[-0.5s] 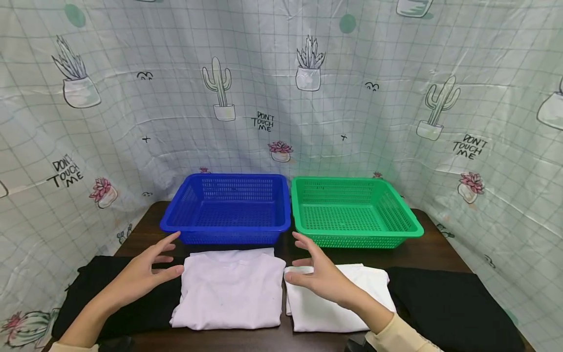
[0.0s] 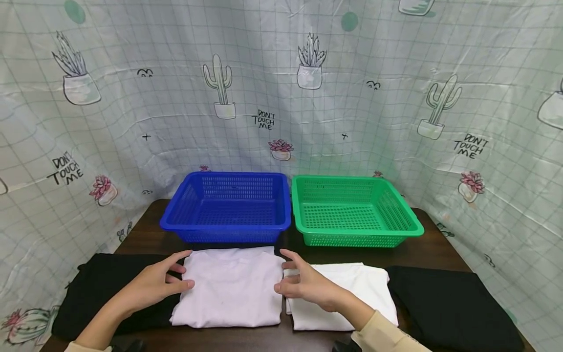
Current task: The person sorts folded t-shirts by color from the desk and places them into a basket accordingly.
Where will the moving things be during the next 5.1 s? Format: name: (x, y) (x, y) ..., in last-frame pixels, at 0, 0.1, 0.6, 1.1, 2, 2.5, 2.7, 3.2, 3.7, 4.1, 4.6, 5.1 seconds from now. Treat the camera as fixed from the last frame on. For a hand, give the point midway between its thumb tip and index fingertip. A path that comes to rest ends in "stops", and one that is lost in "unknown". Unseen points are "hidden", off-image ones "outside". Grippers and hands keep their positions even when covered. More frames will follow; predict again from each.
pale lavender-white folded t-shirt: (230, 287) (230, 287) (229, 288) (228, 288) (226, 286) (227, 282) (227, 277) (227, 228) (230, 188) (226, 194) (228, 201) (230, 206)
left hand: (198, 264) (198, 266) (201, 272) (199, 273) (205, 271) (207, 264) (204, 257) (199, 208) (210, 170) (208, 180) (212, 187) (214, 194)
right hand: (280, 264) (278, 265) (272, 267) (267, 269) (261, 266) (263, 262) (265, 256) (270, 209) (266, 175) (260, 183) (257, 190) (255, 198)

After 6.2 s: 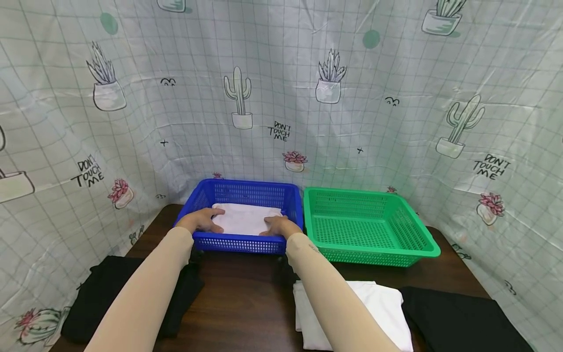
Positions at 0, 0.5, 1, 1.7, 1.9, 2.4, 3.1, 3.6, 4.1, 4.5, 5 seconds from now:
white folded t-shirt: (366, 312) (366, 312) (366, 312) (366, 312) (366, 312) (361, 318) (332, 313) (315, 288) (280, 227) (254, 200) (246, 210)
left hand: (228, 220) (228, 220) (236, 202) (302, 271) (306, 288) (314, 296) (303, 291) (285, 262) (254, 208) (233, 187) (228, 200)
right hand: (265, 225) (264, 223) (286, 209) (386, 274) (392, 291) (374, 299) (350, 295) (344, 265) (315, 213) (288, 192) (276, 201)

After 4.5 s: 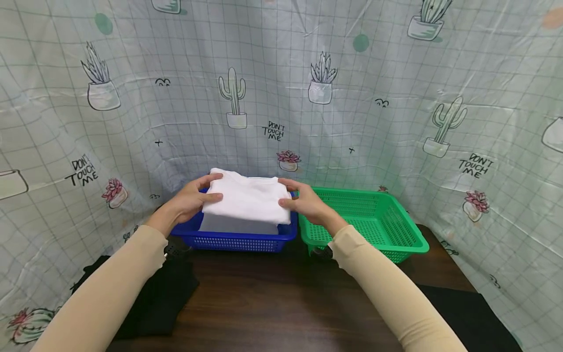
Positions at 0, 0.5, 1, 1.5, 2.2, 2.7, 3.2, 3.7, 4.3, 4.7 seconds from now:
white folded t-shirt: (248, 198) (241, 208) (238, 217) stops
left hand: (227, 186) (223, 199) (222, 209) (222, 217) (223, 219) unknown
right hand: (281, 190) (269, 200) (263, 210) (260, 218) (260, 222) (260, 223) (260, 222) (244, 211) (213, 257) (200, 273)

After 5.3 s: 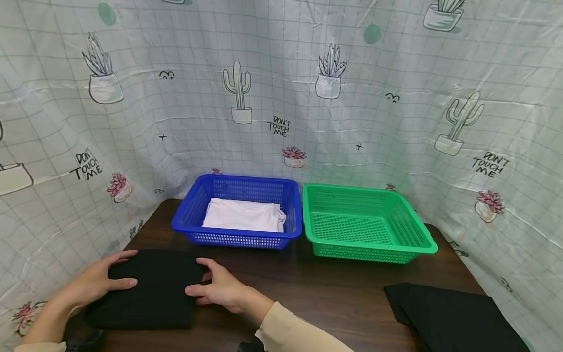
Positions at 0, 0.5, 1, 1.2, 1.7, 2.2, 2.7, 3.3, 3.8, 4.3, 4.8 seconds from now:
black folded t-shirt: (150, 288) (152, 287) (156, 287) (160, 285) (184, 267) (252, 231) (332, 209) (364, 214) (361, 219) (360, 224) (357, 224)
left hand: (140, 262) (140, 267) (145, 267) (148, 264) (167, 244) (234, 207) (310, 192) (344, 198) (342, 206) (341, 214) (339, 222)
right hand: (195, 273) (199, 273) (197, 271) (201, 271) (227, 251) (291, 213) (361, 200) (389, 204) (385, 213) (381, 218) (377, 226)

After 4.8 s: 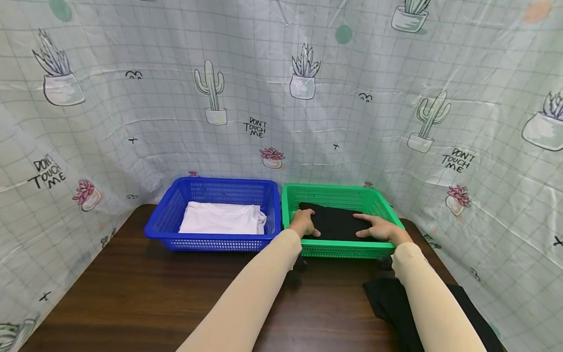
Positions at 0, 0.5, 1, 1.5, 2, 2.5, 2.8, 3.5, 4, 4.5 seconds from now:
black folded t-shirt: (408, 316) (408, 316) (408, 316) (408, 316) (408, 316) (430, 320) (434, 321) (412, 314) (410, 289) (371, 231)
left hand: (319, 222) (319, 222) (318, 222) (322, 220) (356, 234) (383, 289) (394, 303) (381, 297) (381, 272) (353, 216)
right hand: (356, 223) (352, 227) (352, 228) (363, 218) (425, 242) (448, 292) (447, 295) (424, 296) (427, 269) (395, 218)

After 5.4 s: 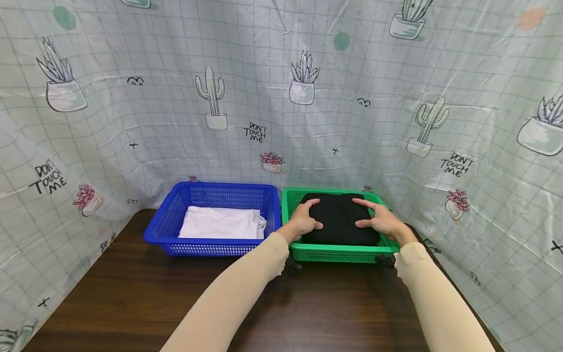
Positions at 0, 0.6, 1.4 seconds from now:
left hand: (323, 212) (320, 220) (319, 224)
right hand: (356, 210) (352, 222) (350, 227)

